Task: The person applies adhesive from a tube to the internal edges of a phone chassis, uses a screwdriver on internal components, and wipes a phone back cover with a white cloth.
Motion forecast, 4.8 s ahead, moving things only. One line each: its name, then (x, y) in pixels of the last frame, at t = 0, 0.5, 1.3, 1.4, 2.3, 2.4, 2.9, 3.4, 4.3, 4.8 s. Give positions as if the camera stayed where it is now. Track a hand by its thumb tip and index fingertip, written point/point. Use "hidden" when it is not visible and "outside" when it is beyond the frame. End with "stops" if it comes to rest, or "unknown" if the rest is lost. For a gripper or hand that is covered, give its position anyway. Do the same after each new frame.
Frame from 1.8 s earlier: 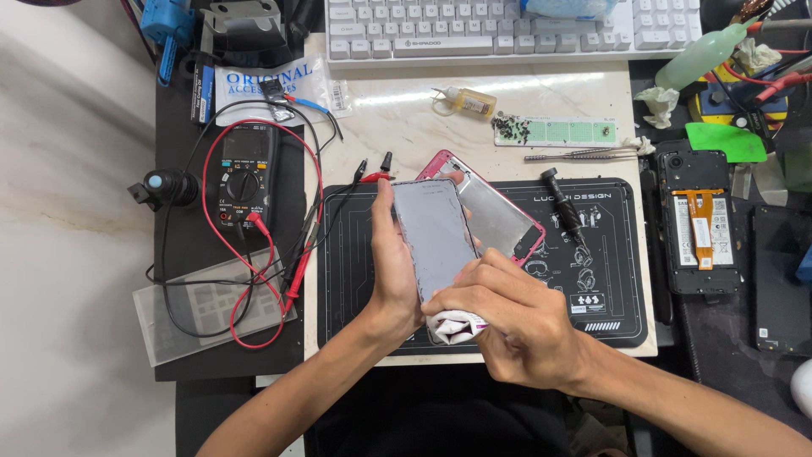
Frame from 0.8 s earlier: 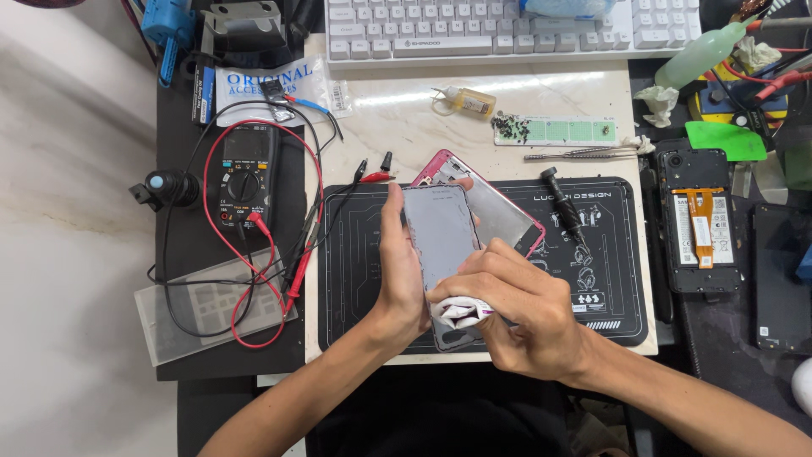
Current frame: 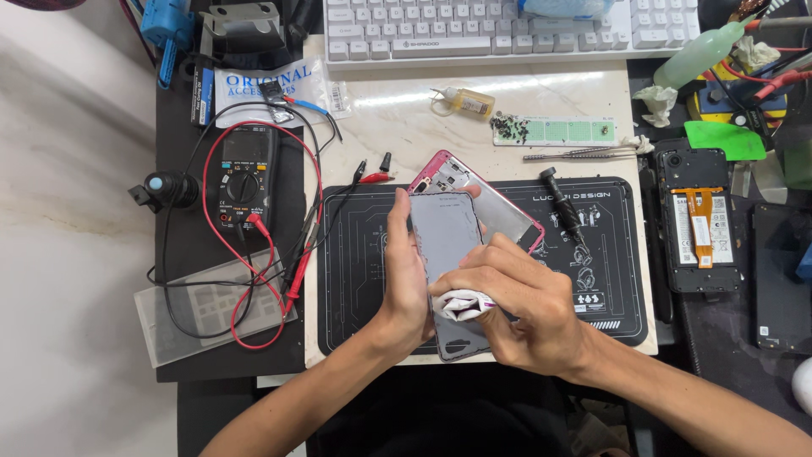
grey phone back cover: (450, 268) (455, 275) (463, 288) (464, 289) (471, 299) (471, 301) (473, 302) (475, 304) (480, 310) (484, 312)
white and purple adhesive tube: (464, 305) (467, 302) (470, 294) (470, 293) (474, 285) (475, 284) (477, 281) (481, 274) (484, 264) (488, 258)
left hand: (398, 194)/(475, 195) (403, 197)/(481, 199) (406, 200)/(484, 201) (406, 201)/(484, 203) (416, 210)/(494, 209) (416, 209)/(493, 211) (418, 216)/(495, 239) (424, 219)/(499, 240) (429, 222)/(503, 240) (434, 224)/(508, 246)
right hand: (460, 298)/(443, 286) (465, 297)/(443, 280) (479, 295)/(449, 274) (481, 294)/(449, 272) (464, 285)/(451, 265) (463, 285)/(449, 265) (466, 280)/(452, 262) (466, 278)/(456, 254) (473, 265)/(464, 245) (475, 260)/(467, 238)

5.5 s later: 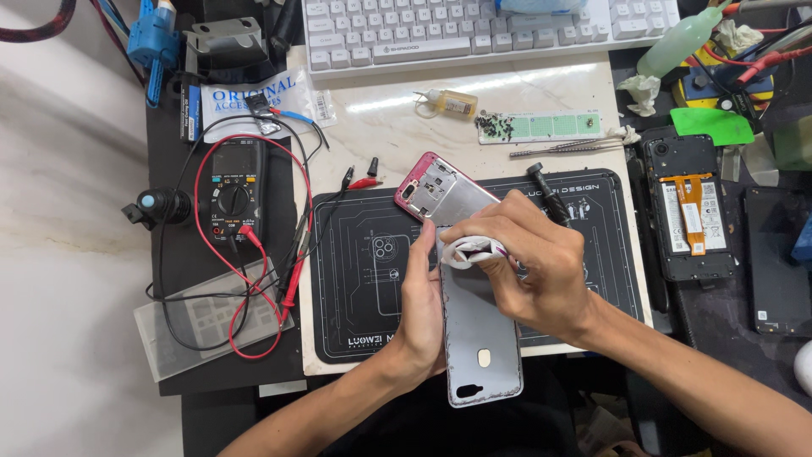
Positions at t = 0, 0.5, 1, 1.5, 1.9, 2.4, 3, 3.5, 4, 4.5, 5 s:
grey phone back cover: (477, 315) (481, 317) (481, 319) (484, 321) (486, 323) (485, 324) (400, 254) (338, 223) (347, 216) stops
white and purple adhesive tube: (476, 251) (479, 246) (479, 239) (483, 234) (485, 231) (491, 223) (593, 90) (591, 100) (629, 68) (676, 46) (712, 39)
pink phone chassis: (459, 203) (459, 203) (459, 203) (459, 203) (459, 203) (459, 203) (459, 203) (459, 203) (459, 203) (498, 221) (504, 243)
left hand: (424, 226)/(502, 250) (430, 230)/(504, 250) (428, 229)/(508, 254) (433, 235)/(508, 264) (434, 233)/(517, 267) (434, 235)/(522, 278) (337, 167)/(431, 173) (305, 126)/(356, 150) (427, 231)/(397, 155) (451, 240)/(462, 149) (419, 205)/(433, 189)
right hand: (464, 253)/(456, 234) (470, 245)/(458, 228) (469, 241)/(460, 223) (476, 234)/(463, 215) (480, 231)/(465, 212) (480, 221)/(471, 208) (600, 99)/(587, 61) (605, 95)/(583, 71) (653, 61)/(631, 30) (708, 42)/(673, 7) (745, 32)/outside

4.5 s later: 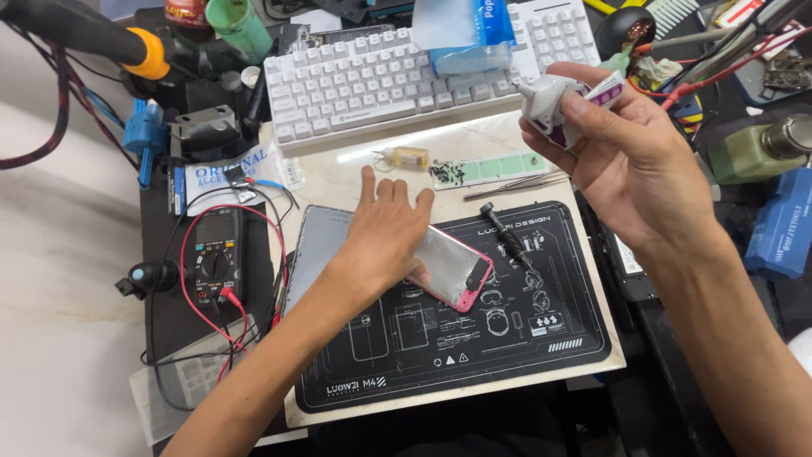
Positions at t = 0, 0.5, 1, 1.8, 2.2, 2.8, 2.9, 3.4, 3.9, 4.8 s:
white and purple adhesive tube: (561, 104) (587, 96) (572, 104) (551, 132) (469, 213) (461, 234) (458, 238) (462, 233) (460, 250) (456, 247)
pink phone chassis: (441, 263) (431, 286) (414, 342) (388, 307) (409, 312) (416, 319) (416, 321) (416, 316) stops
left hand: (421, 279)/(421, 195) (380, 252)/(391, 236) (400, 351)/(419, 335) (403, 256)/(415, 242) (424, 263)/(452, 254) (438, 280)/(462, 259) (443, 282)/(467, 265) (451, 293)/(461, 249) (453, 292)/(463, 257) (452, 294)/(467, 263)
right hand: (580, 101)/(556, 72) (606, 92)/(583, 56) (591, 99)/(567, 71) (557, 132)/(536, 111) (468, 229)/(444, 201) (464, 243)/(435, 214) (467, 248)/(434, 220) (465, 240)/(439, 217) (482, 254)/(439, 229) (480, 251)/(438, 228)

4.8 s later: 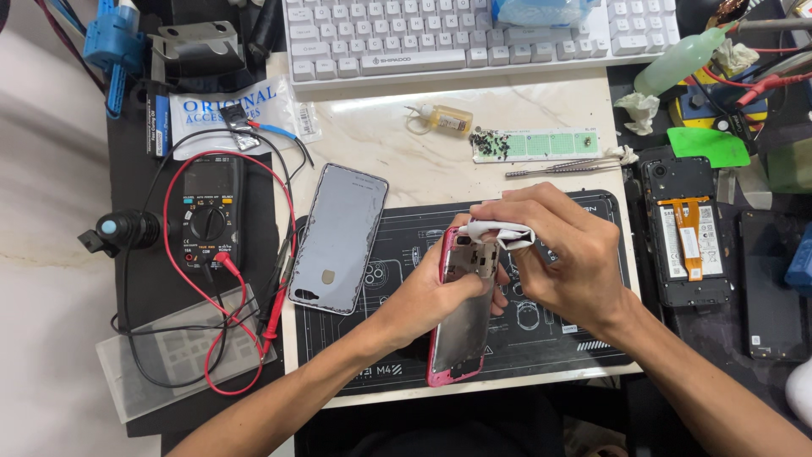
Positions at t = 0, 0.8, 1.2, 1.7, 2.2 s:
left hand: (484, 283)/(501, 250) (481, 282)/(496, 234) (482, 284)/(500, 247) (480, 282)/(497, 235) (480, 282)/(498, 236)

